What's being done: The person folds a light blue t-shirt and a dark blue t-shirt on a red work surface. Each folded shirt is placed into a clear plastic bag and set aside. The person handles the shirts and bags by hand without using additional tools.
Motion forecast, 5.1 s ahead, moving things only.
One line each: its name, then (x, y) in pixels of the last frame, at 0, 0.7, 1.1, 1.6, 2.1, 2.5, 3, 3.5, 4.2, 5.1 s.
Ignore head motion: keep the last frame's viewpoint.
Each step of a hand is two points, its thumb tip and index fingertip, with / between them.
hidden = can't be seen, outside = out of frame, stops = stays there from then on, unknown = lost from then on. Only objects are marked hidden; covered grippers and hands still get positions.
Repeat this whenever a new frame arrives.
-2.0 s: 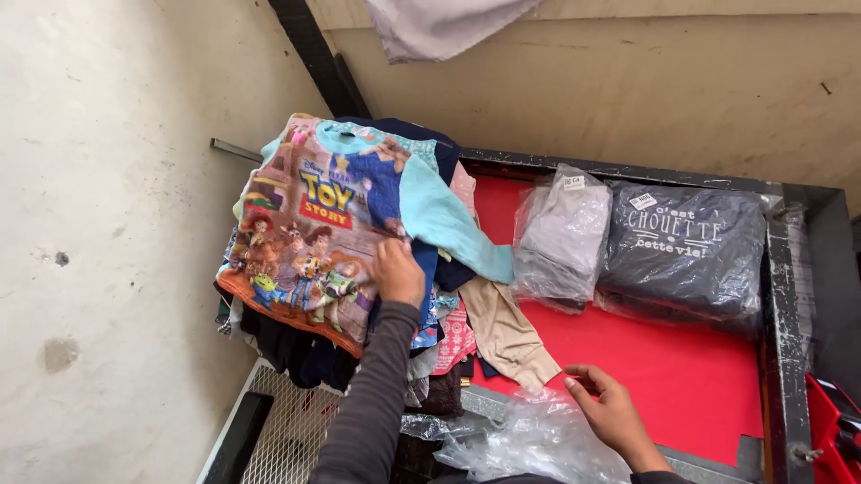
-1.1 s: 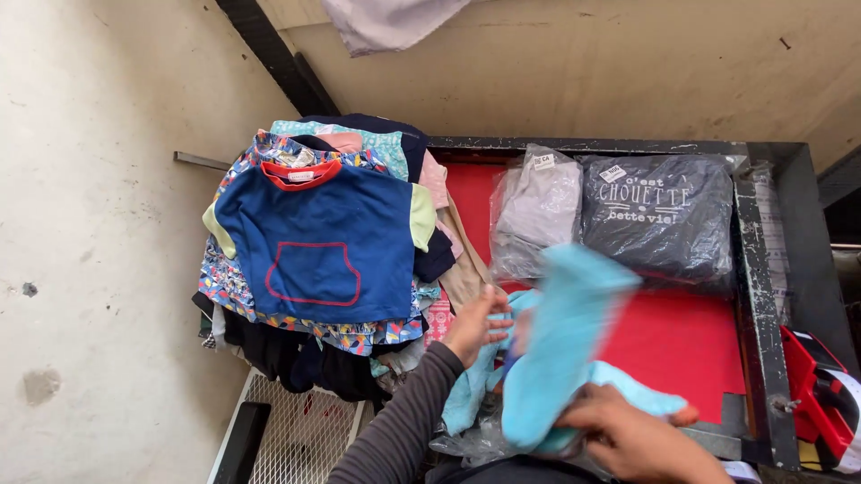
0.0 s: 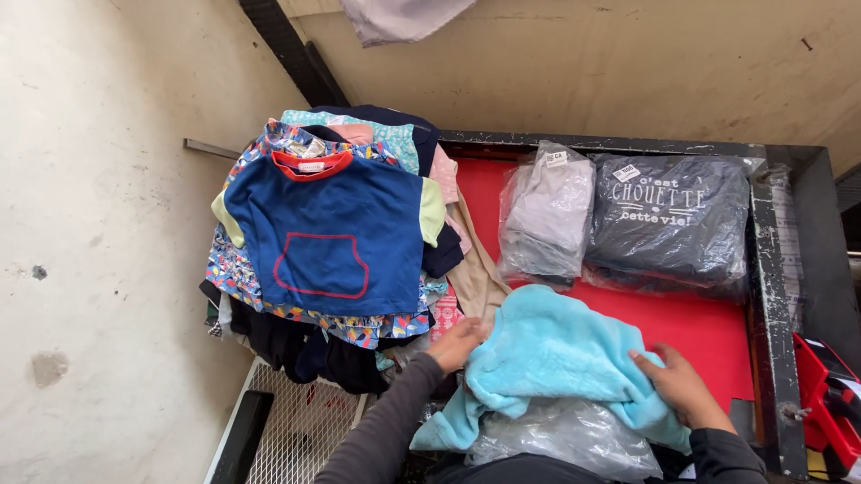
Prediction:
light blue Toy Story shirt: (558, 356) (567, 384) (563, 382) (562, 382) (559, 399) (581, 393) (541, 324) (582, 329) (574, 332) (569, 305)
left hand: (488, 325)/(483, 321) (537, 346)/(533, 344) (505, 318)/(522, 323) (507, 347)/(525, 328) (512, 366)/(534, 335) (540, 384)/(559, 367) (504, 295)/(490, 274) (469, 277)/(479, 265) (503, 288)/(485, 259) (509, 253)/(484, 223)
right hand: (632, 351)/(646, 346) (612, 375)/(626, 387) (643, 353)/(647, 400) (614, 392)/(610, 377) (648, 386)/(679, 435) (567, 343)/(569, 352) (583, 296)/(603, 276) (694, 298)/(701, 280) (612, 355)/(620, 318) (626, 302)/(659, 256)

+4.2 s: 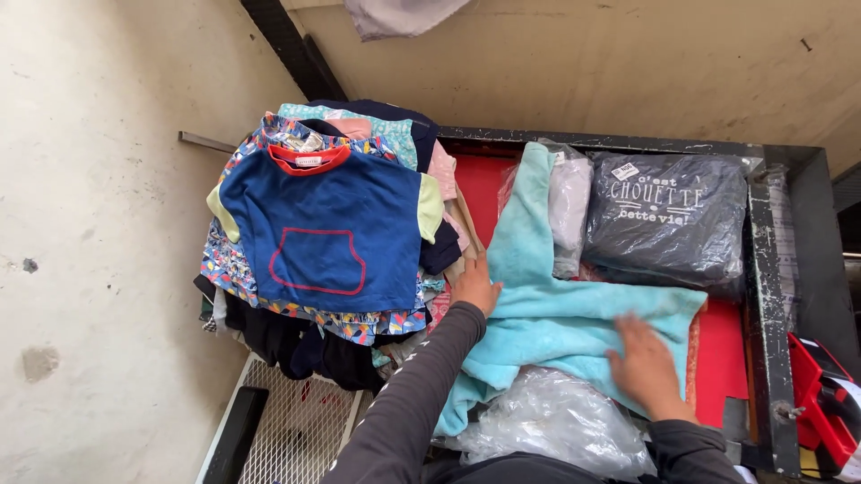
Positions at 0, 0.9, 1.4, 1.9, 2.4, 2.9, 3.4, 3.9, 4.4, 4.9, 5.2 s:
light blue Toy Story shirt: (572, 327) (567, 300) (565, 305) (564, 305) (567, 308) (567, 307) (567, 308) (567, 306) (576, 299) (575, 294) (572, 292)
left hand: (501, 282)/(483, 253) (507, 247)/(482, 217) (486, 356)/(453, 355) (488, 342)/(447, 336) (473, 367)/(433, 333) (457, 378)/(491, 351) (469, 348)/(477, 330) (473, 331)/(472, 333) (478, 344)/(462, 346) (494, 334)/(474, 303) (459, 315)/(466, 299)
right hand: (608, 350)/(617, 314) (624, 297)/(658, 252) (603, 379)/(613, 338) (642, 394)/(634, 376) (667, 409)/(650, 383) (639, 398)/(644, 376) (665, 383)/(654, 378) (670, 375)/(663, 377) (530, 372)/(533, 383) (561, 330)/(553, 315) (639, 282)/(617, 276)

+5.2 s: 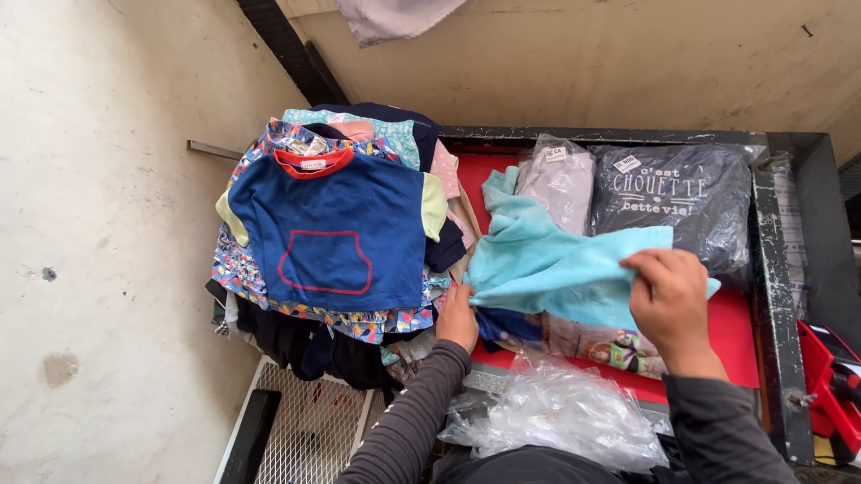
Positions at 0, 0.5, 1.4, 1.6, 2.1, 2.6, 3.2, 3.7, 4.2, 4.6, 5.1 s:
light blue Toy Story shirt: (579, 285) (579, 290) (579, 317) (575, 317) (576, 313) (572, 313) (560, 326) (556, 325) (569, 327) (581, 327) (581, 329)
left hand: (466, 311)/(473, 295) (468, 327)/(473, 305) (505, 308)/(492, 293) (501, 257)/(488, 235) (508, 253)/(503, 247) (509, 237)/(488, 237) (489, 285)/(484, 272) (513, 338)/(501, 309) (490, 340)/(497, 333) (539, 350)/(531, 326) (546, 348)/(538, 317)
right hand: (645, 273)/(623, 267) (658, 354)/(646, 344) (665, 311)/(688, 299) (689, 281)/(703, 272) (684, 276)/(682, 276) (706, 304)/(695, 283) (625, 319)/(628, 305) (554, 294)/(563, 258) (611, 301)/(629, 310) (660, 311)/(665, 304) (644, 330)/(670, 335)

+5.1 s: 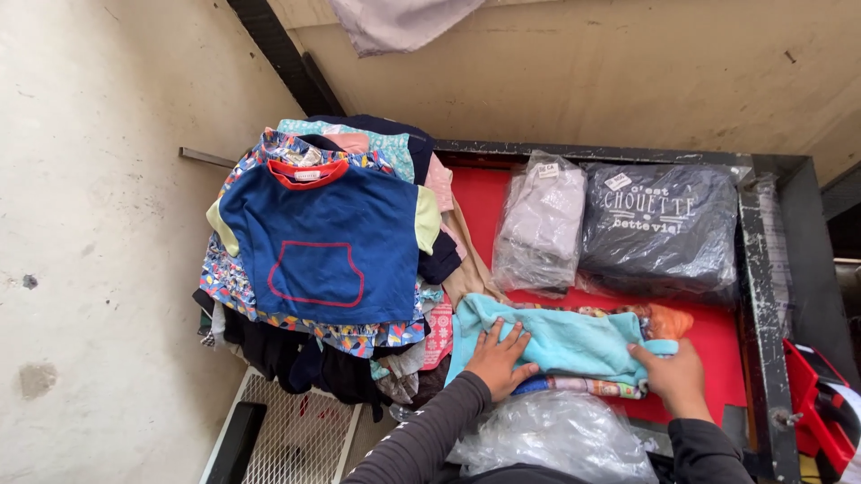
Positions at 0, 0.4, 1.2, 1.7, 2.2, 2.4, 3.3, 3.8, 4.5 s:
light blue Toy Story shirt: (572, 347) (544, 323) (552, 323) (584, 344) (572, 338) (574, 332) (651, 337) stops
clear plastic bag: hidden hidden hidden hidden hidden hidden hidden (532, 407) (566, 420)
bunch of clear plastic bags: (554, 436) (554, 436) (554, 436) (554, 436) (554, 436) (554, 436) (532, 417) (535, 433) (540, 444)
left hand: (537, 365)/(529, 333) (511, 332)/(501, 317) (515, 313)/(517, 318) (538, 325)/(534, 312) (530, 351)/(508, 342) (546, 388)/(531, 353) (535, 399)/(521, 357) (546, 358)/(540, 369) (571, 389)/(569, 388)
right hand: (633, 348)/(659, 353) (551, 352)/(589, 299) (551, 365)/(548, 325) (611, 315)/(607, 314) (587, 351)/(618, 341) (594, 353)/(616, 344) (546, 461)/(542, 442) (547, 470)/(540, 437) (552, 465)/(537, 454)

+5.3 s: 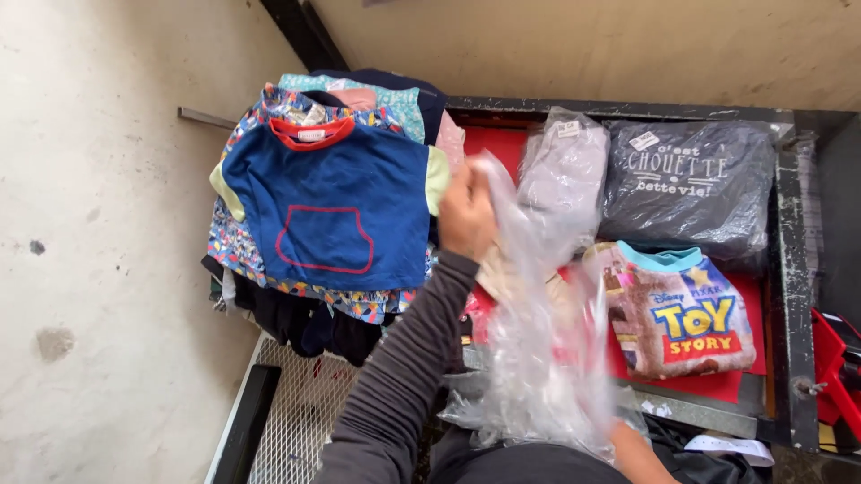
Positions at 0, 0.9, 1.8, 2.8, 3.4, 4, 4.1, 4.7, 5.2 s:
light blue Toy Story shirt: (675, 311) (675, 311) (675, 311) (675, 311) (666, 326) (692, 321) (692, 321) (659, 329) (676, 320)
clear plastic bag: (525, 262) (536, 295) (580, 212) (580, 212) (583, 257) (587, 271) (589, 271) (570, 273) (566, 294)
left hand: (478, 172)/(486, 171) (488, 275)/(499, 278) (530, 399)/(524, 355) (527, 360)/(521, 342) (571, 350)/(577, 337) (532, 317)/(497, 283) (541, 351)/(511, 285) (496, 328)/(505, 324) (508, 347)/(514, 348)
right hand: (583, 448)/(579, 397) (561, 442)/(553, 432) (552, 388)/(545, 339) (621, 308)/(643, 278) (685, 284)/(741, 255) (627, 296)/(643, 290) (635, 291)/(665, 279) (657, 324)/(700, 324) (618, 333)/(656, 306)

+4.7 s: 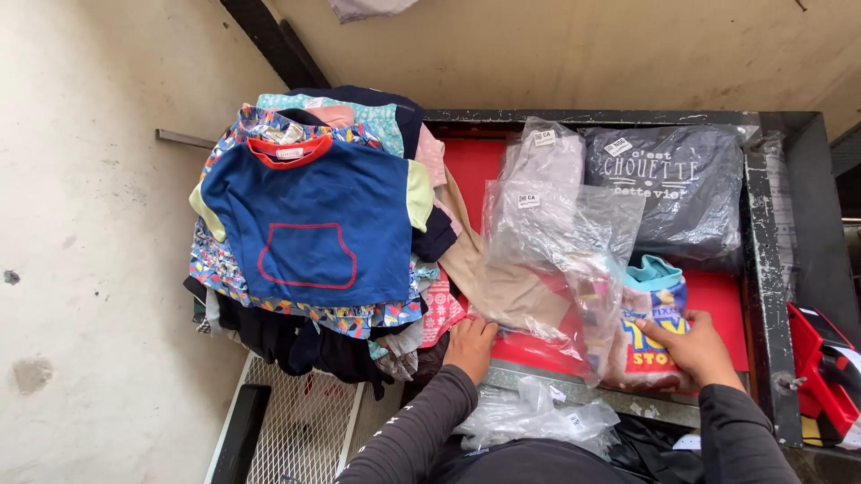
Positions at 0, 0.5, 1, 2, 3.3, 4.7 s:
light blue Toy Story shirt: (643, 327) (659, 316) (675, 314) (565, 350) (576, 314) (597, 303)
clear plastic bag: (554, 276) (550, 297) (552, 296) (536, 276) (559, 268) (582, 288)
left hand: (485, 336)/(494, 330) (497, 355)/(503, 355) (526, 353)/(526, 321) (510, 321)/(516, 306) (520, 339)/(523, 325) (517, 370)/(532, 333)
right hand: (641, 322)/(683, 319) (604, 334)/(640, 303) (670, 330)/(683, 306) (579, 392)/(568, 340) (571, 351)/(592, 322) (593, 339)/(598, 330)

